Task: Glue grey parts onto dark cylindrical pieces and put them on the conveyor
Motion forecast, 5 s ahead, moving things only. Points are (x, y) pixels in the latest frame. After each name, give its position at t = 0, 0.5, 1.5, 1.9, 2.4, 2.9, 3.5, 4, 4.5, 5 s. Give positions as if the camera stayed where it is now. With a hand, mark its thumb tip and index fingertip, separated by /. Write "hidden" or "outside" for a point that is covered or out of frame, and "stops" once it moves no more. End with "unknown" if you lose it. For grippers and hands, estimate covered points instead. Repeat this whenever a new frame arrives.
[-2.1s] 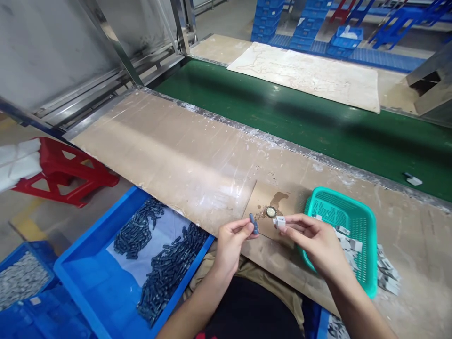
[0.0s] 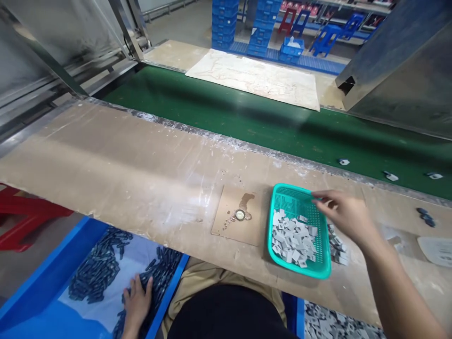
small grey plastic part: hidden (308, 221) (220, 232) (197, 261) (196, 269) (282, 179) (322, 175) stops
dark cylindrical piece: hidden hidden (153, 286) (178, 259) (184, 269) (278, 176) (319, 172) stops
small grey plastic part: hidden hidden hidden hidden hidden hidden hidden (287, 210) (233, 223) (225, 246)
dark cylindrical piece: hidden hidden hidden hidden hidden hidden hidden (115, 305) (161, 277) (194, 252)
left hand: (147, 279)/(143, 275) (145, 288)/(145, 280) (165, 283)/(168, 269) (215, 246)/(213, 233) (238, 252)/(233, 241) (223, 242)/(213, 217) (146, 285)/(138, 282) (129, 286)/(127, 284) (171, 269)/(168, 259) (213, 251)/(211, 234)
right hand: (315, 199)/(311, 195) (304, 217)/(302, 211) (241, 219)/(239, 217) (242, 237)/(243, 227) (235, 250)/(238, 241) (291, 173)/(294, 171) (297, 213)/(283, 207) (287, 214)/(288, 207) (243, 220)/(238, 218) (237, 240)/(238, 235)

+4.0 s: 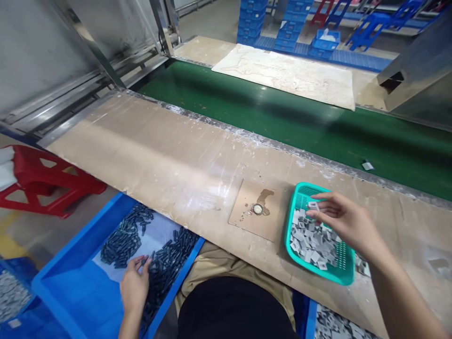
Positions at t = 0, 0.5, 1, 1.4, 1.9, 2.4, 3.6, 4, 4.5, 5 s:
small grey plastic part: (313, 205) (254, 211) (249, 227) (242, 235) (272, 195) (366, 177) stops
dark cylindrical piece: (141, 268) (185, 248) (219, 229) (232, 229) (267, 192) (362, 173) stops
small grey plastic part: hidden hidden hidden hidden hidden hidden (317, 210) (268, 211) (251, 210) (252, 227)
dark cylindrical piece: hidden hidden hidden hidden hidden hidden (152, 268) (158, 244) (185, 239) (242, 226)
left hand: (151, 258)/(148, 256) (190, 247)/(187, 238) (232, 235)/(230, 220) (249, 237)/(245, 222) (245, 228)/(240, 205) (153, 248)/(144, 243) (152, 269)/(152, 268) (163, 250)/(164, 241) (197, 243)/(199, 238) (247, 230)/(246, 222)
right hand: (310, 211)/(312, 206) (262, 213)/(256, 211) (258, 228)/(258, 224) (251, 240)/(253, 235) (280, 197)/(281, 195) (327, 189)/(326, 185) (315, 217)/(310, 206) (271, 213)/(270, 211) (258, 213)/(256, 212) (259, 235)/(261, 228)

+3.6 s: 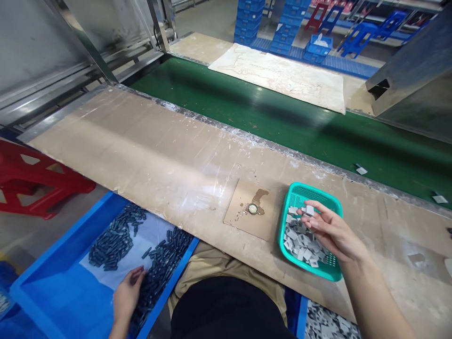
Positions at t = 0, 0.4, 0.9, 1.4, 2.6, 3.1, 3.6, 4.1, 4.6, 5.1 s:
small grey plastic part: (309, 210) (263, 211) (246, 210) (247, 227) (352, 160) stops
dark cylindrical piece: (144, 270) (151, 246) (180, 240) (238, 226) (359, 173) stops
small grey plastic part: hidden hidden hidden hidden hidden (296, 206) (273, 208) (259, 210) (270, 214) (260, 228)
dark cylindrical piece: hidden hidden hidden hidden hidden hidden (136, 276) (160, 254) (230, 220) (254, 225)
left hand: (143, 271)/(144, 270) (155, 251)/(157, 242) (192, 244)/(194, 238) (242, 230)/(241, 221) (140, 257)/(119, 264) unknown
right hand: (308, 216)/(303, 205) (266, 212)/(265, 211) (253, 213)/(251, 212) (254, 234)/(256, 228) (334, 178)/(333, 177) (295, 210)/(292, 202) (267, 210)/(268, 205) (255, 212)/(249, 207) (262, 218)/(265, 207) (250, 236)/(256, 222)

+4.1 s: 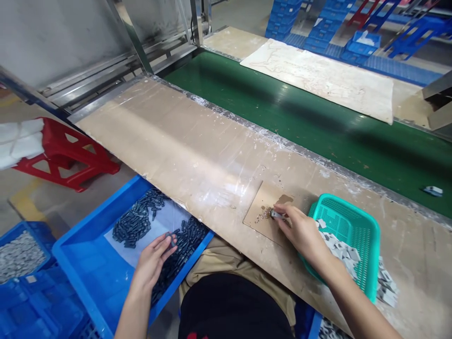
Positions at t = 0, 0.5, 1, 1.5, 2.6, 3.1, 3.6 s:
small grey plastic part: (275, 215) (289, 221) (277, 233) (275, 231) (374, 157) stops
dark cylindrical piece: (172, 240) (241, 219) (266, 228) (269, 226) (371, 160) stops
left hand: (173, 239)/(171, 234) (245, 225)/(240, 211) (269, 239)/(267, 215) (262, 234)/(272, 212) (240, 220)/(231, 207) outside outside
right hand: (279, 217)/(272, 210) (293, 224)/(294, 213) (280, 241)/(285, 227) (275, 238)/(278, 226) (417, 167)/(413, 168) outside outside

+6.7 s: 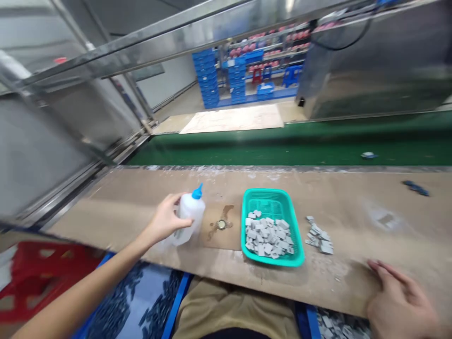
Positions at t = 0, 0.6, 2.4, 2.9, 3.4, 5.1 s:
white glue bottle with blue nozzle: (189, 217) (386, 190) (407, 216) stops
small grey plastic part: hidden hidden (258, 215) (218, 215) (215, 226) (261, 154)
dark cylindrical piece: hidden hidden hidden outside (147, 283) (259, 155)
left hand: (194, 220)/(193, 196) (409, 206)/(389, 172) outside outside (155, 287)/(156, 280) unknown
right hand: (377, 266)/(380, 263) (395, 277)/(391, 271) (264, 216)/(264, 212) (226, 220)/(227, 213) (223, 228)/(225, 225) (260, 177)/(259, 177)

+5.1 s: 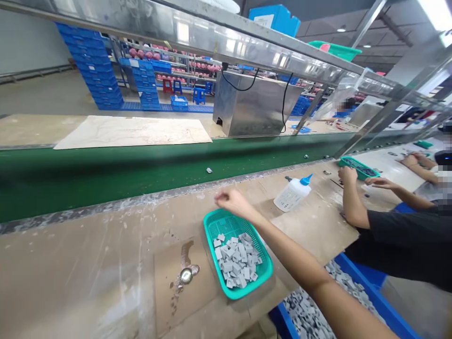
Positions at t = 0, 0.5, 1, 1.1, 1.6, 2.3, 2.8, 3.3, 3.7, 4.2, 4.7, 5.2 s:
small grey plastic part: hidden hidden (201, 269) (179, 293) (148, 324) outside outside (166, 226) stops
dark cylindrical piece: hidden hidden outside outside outside (161, 337) (164, 327) (180, 209) stops
small grey plastic part: hidden hidden hidden hidden hidden hidden hidden hidden hidden (224, 242) (189, 279) (188, 282)
right hand: (216, 202)/(214, 201) (234, 248)/(226, 248) (220, 252)/(217, 244) (207, 271)/(205, 256) (193, 285)/(188, 279) (190, 315)/(196, 288) (183, 321)/(186, 296) (209, 183)/(212, 181) (225, 245)/(220, 241) (223, 245)/(218, 236) (190, 282)/(184, 274) (191, 284)/(189, 277)

